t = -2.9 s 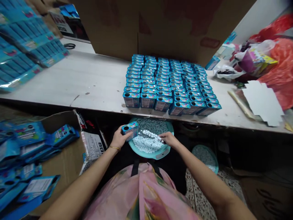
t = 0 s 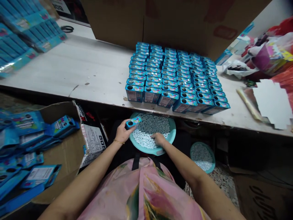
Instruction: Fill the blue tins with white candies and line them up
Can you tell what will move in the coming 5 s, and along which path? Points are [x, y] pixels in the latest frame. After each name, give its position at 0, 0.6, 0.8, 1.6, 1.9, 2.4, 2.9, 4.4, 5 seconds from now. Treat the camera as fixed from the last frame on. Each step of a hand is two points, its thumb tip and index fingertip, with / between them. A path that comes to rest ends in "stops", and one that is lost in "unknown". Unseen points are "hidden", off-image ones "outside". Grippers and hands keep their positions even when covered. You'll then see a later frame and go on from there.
blue candy tin: [133, 123] [139, 125] [140, 126] [132, 125] [132, 124] [138, 125] stops
narrow metal scoop: hidden [150, 128] [148, 127] [147, 134] [146, 135] [150, 126] [151, 127] [149, 130] [153, 129]
left hand: [135, 127]/[132, 120] [139, 129]/[140, 122] [139, 130]/[141, 123] [134, 130]/[131, 123] [135, 129]/[131, 121] [139, 129]/[139, 122] [140, 130]/[140, 123] stops

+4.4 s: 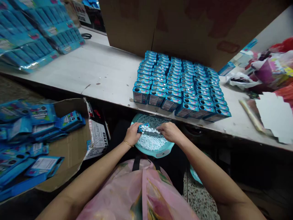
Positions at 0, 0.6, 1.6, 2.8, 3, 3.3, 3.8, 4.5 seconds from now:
blue candy tin: [141, 128] [141, 127] [128, 95] [121, 80] stops
blue candy tin: hidden hidden hidden [91, 148] [79, 140] [70, 135] [122, 139] [145, 127]
narrow metal scoop: [152, 130] [155, 130] [155, 138] [147, 140] [146, 140] [149, 137] [153, 134] [160, 127]
left hand: [141, 132]/[143, 125] [140, 131]/[141, 124] [129, 98]/[124, 89] [92, 152]/[91, 144] [79, 148]/[77, 141] [69, 142]/[62, 131] [124, 143]/[124, 130] [145, 131]/[144, 124]
right hand: [163, 131]/[158, 132] [167, 132]/[161, 130] [165, 139]/[160, 138] [154, 144]/[148, 143] [153, 144]/[149, 144] [155, 143]/[151, 142] [160, 141]/[155, 138] [169, 134]/[163, 132]

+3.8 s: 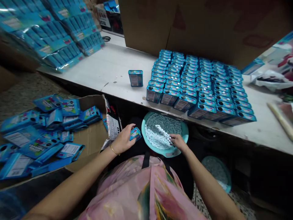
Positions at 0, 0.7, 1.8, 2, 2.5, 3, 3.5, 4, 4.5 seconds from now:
blue candy tin: [135, 134] [156, 124] [149, 123] [147, 122] [153, 121] [156, 123] [148, 120] [151, 120] [156, 124]
narrow metal scoop: [163, 133] [172, 125] [158, 134] [156, 135] [167, 127] [164, 123] [158, 134] [164, 129] [163, 125]
left hand: [136, 138]/[136, 125] [156, 129]/[156, 121] [149, 127]/[147, 120] [149, 125]/[146, 119] [153, 125]/[152, 119] [156, 127]/[157, 121] [150, 124]/[148, 118] [151, 124]/[150, 118] [155, 127]/[156, 121]
right hand: [170, 140]/[165, 136] [181, 133]/[174, 131] unknown

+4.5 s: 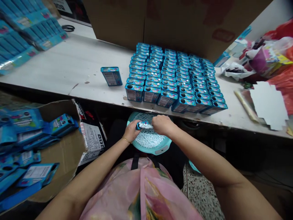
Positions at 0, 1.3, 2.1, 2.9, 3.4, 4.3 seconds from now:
blue candy tin: [141, 125] [133, 122] [141, 125] [129, 125] [139, 127] [125, 124]
narrow metal scoop: [147, 126] [151, 131] [148, 126] [146, 134] [148, 128] [159, 133]
left hand: [141, 129]/[142, 122] [135, 125]/[131, 119] [141, 129]/[142, 122] [131, 129]/[128, 122] [140, 130]/[140, 124] [126, 129]/[124, 119]
right hand: [155, 126]/[154, 124] [161, 135]/[155, 133] [153, 125]/[154, 123] [155, 137]/[151, 137] [160, 129]/[156, 130] [166, 134]/[162, 134]

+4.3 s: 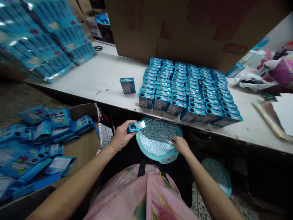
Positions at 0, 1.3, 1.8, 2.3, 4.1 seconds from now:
blue candy tin: [137, 126] [127, 89] stops
blue candy tin: [81, 123] [81, 125] [70, 125] [138, 128] [145, 125]
narrow metal scoop: [167, 140] [156, 143] [161, 133] [153, 141] [156, 140]
left hand: [137, 132]/[136, 122] [90, 129]/[84, 117] [68, 125]/[65, 126] [137, 129]/[136, 122] [146, 129]/[145, 123]
right hand: [174, 142]/[170, 141] [162, 146]/[159, 145] [167, 140]/[165, 141] [163, 145]/[160, 144] [168, 144]/[162, 142]

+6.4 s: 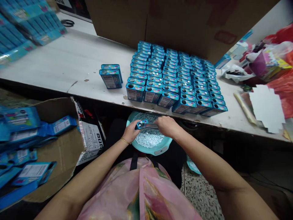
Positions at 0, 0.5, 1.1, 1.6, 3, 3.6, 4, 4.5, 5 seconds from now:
narrow metal scoop: [151, 125] [148, 130] [153, 131] [149, 127] [145, 136] [152, 129] [160, 131] [154, 136] hidden
right hand: [161, 126]/[158, 126] [153, 135]/[150, 135] [162, 134]/[156, 132] [159, 127]/[156, 128] [153, 139]/[149, 138] [163, 131]/[158, 132] [170, 134]/[165, 133] [164, 137]/[160, 137] [146, 129]/[140, 123]

